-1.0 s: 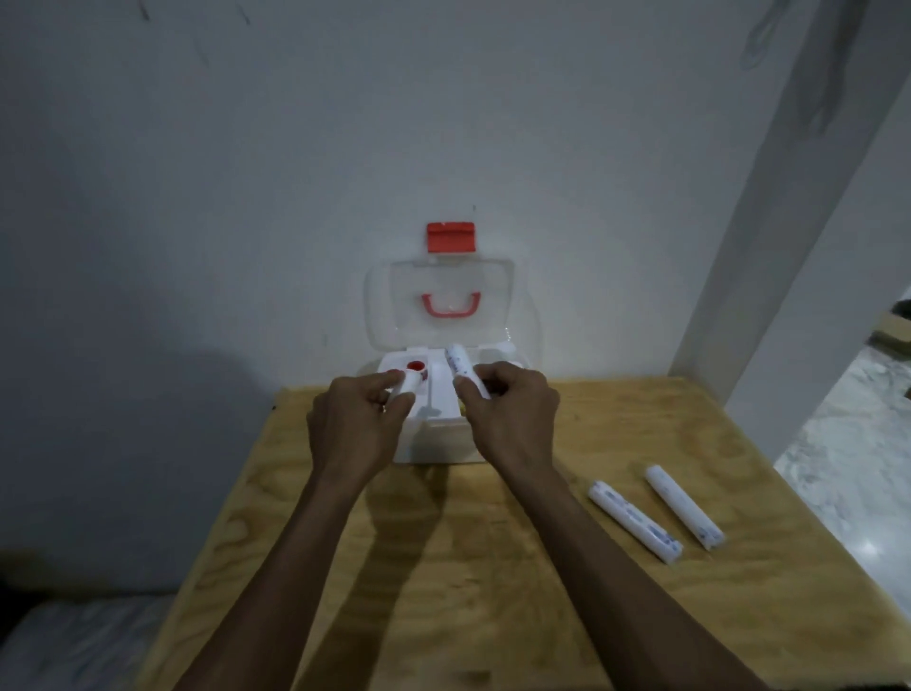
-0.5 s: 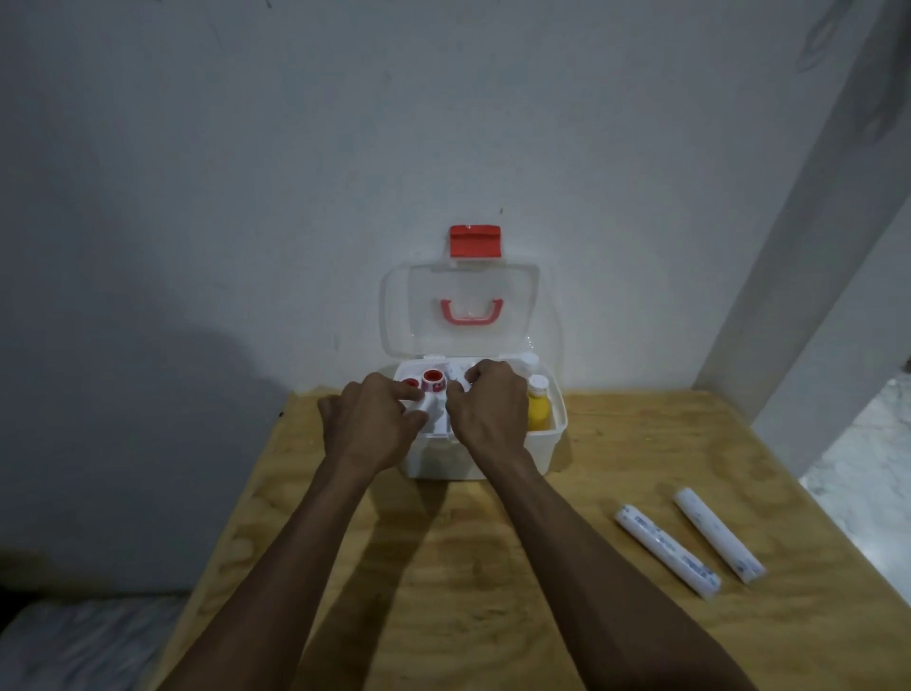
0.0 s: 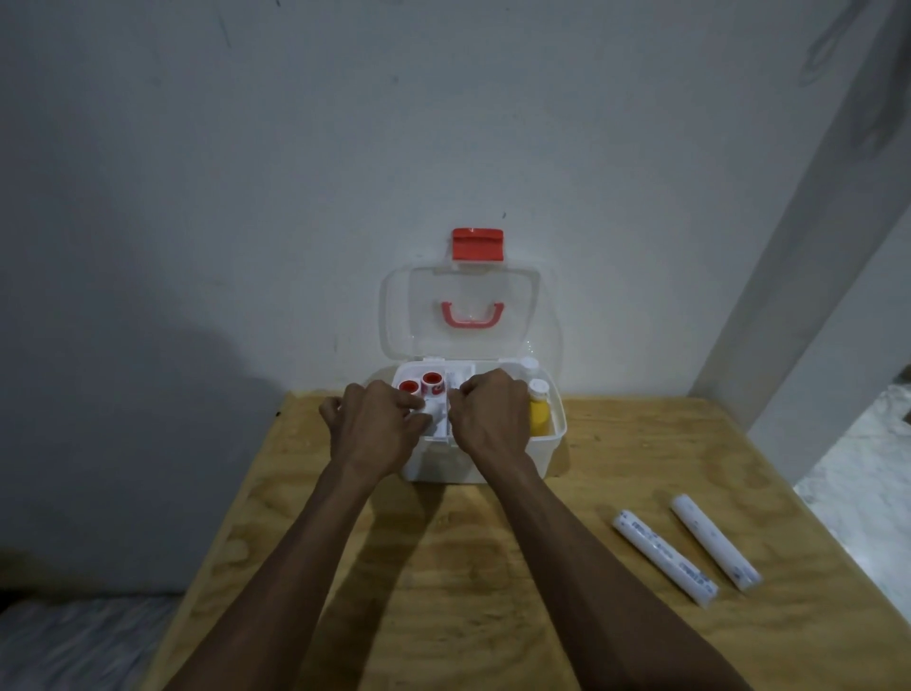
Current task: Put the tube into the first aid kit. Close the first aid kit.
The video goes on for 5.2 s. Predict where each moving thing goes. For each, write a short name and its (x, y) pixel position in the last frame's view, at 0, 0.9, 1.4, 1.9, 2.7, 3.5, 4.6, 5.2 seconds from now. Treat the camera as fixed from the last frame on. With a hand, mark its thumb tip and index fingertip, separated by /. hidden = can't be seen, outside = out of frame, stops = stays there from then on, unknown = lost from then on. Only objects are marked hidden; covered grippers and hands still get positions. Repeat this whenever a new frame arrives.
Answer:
white tube with blue print: (665, 557) (665, 557) (665, 557) (667, 562) (577, 456) (522, 413) stops
white tube with blue print: (716, 541) (716, 541) (706, 518) (704, 518) (644, 445) (551, 404) (551, 418) (548, 423)
left hand: (424, 404)/(414, 392) (482, 418)/(473, 395) (663, 517)/(613, 502) (677, 524)/(641, 506) (572, 430)/(563, 403) (533, 409)/(526, 388) (530, 408)/(518, 387) (472, 334)/(451, 314)
right hand: (453, 384)/(465, 388) (542, 413)/(545, 402) (689, 504)/(697, 486) (686, 504)/(684, 481) (651, 409)/(659, 394) (550, 401)/(553, 392) (554, 407)/(554, 393) (552, 311)/(555, 297)

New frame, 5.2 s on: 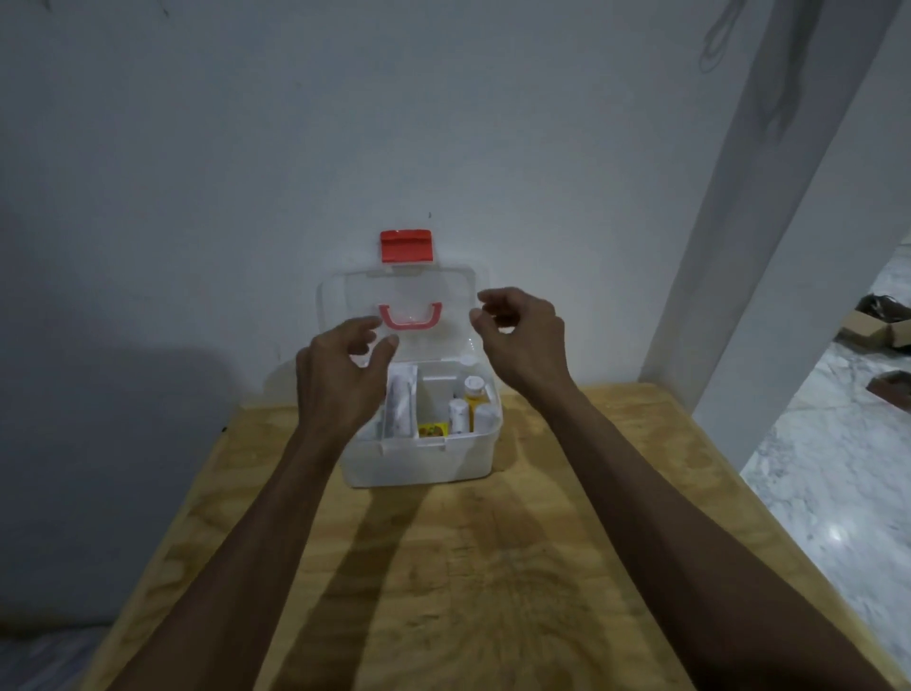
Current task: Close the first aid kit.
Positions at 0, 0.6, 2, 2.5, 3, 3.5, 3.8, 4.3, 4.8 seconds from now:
clear first aid kit lid with red handle: (403, 311) (408, 310) (413, 391) (413, 390) (414, 396) (413, 396) (411, 394) (400, 377) (400, 376)
left hand: (395, 336)/(377, 317) (339, 267)/(322, 269) (368, 419)/(335, 392) (393, 394)/(350, 371) (404, 435)/(363, 385) (399, 439)/(362, 389) (394, 433)/(352, 383) (379, 408)/(341, 365) (378, 405)/(340, 363)
right hand: (476, 308)/(481, 293) (486, 257)/(487, 254) (469, 408)/(476, 386) (437, 397)/(450, 379) (425, 430)/(450, 385) (426, 432)/(449, 386) (425, 424)/(459, 370) (411, 403)/(446, 353) (410, 399)/(444, 351)

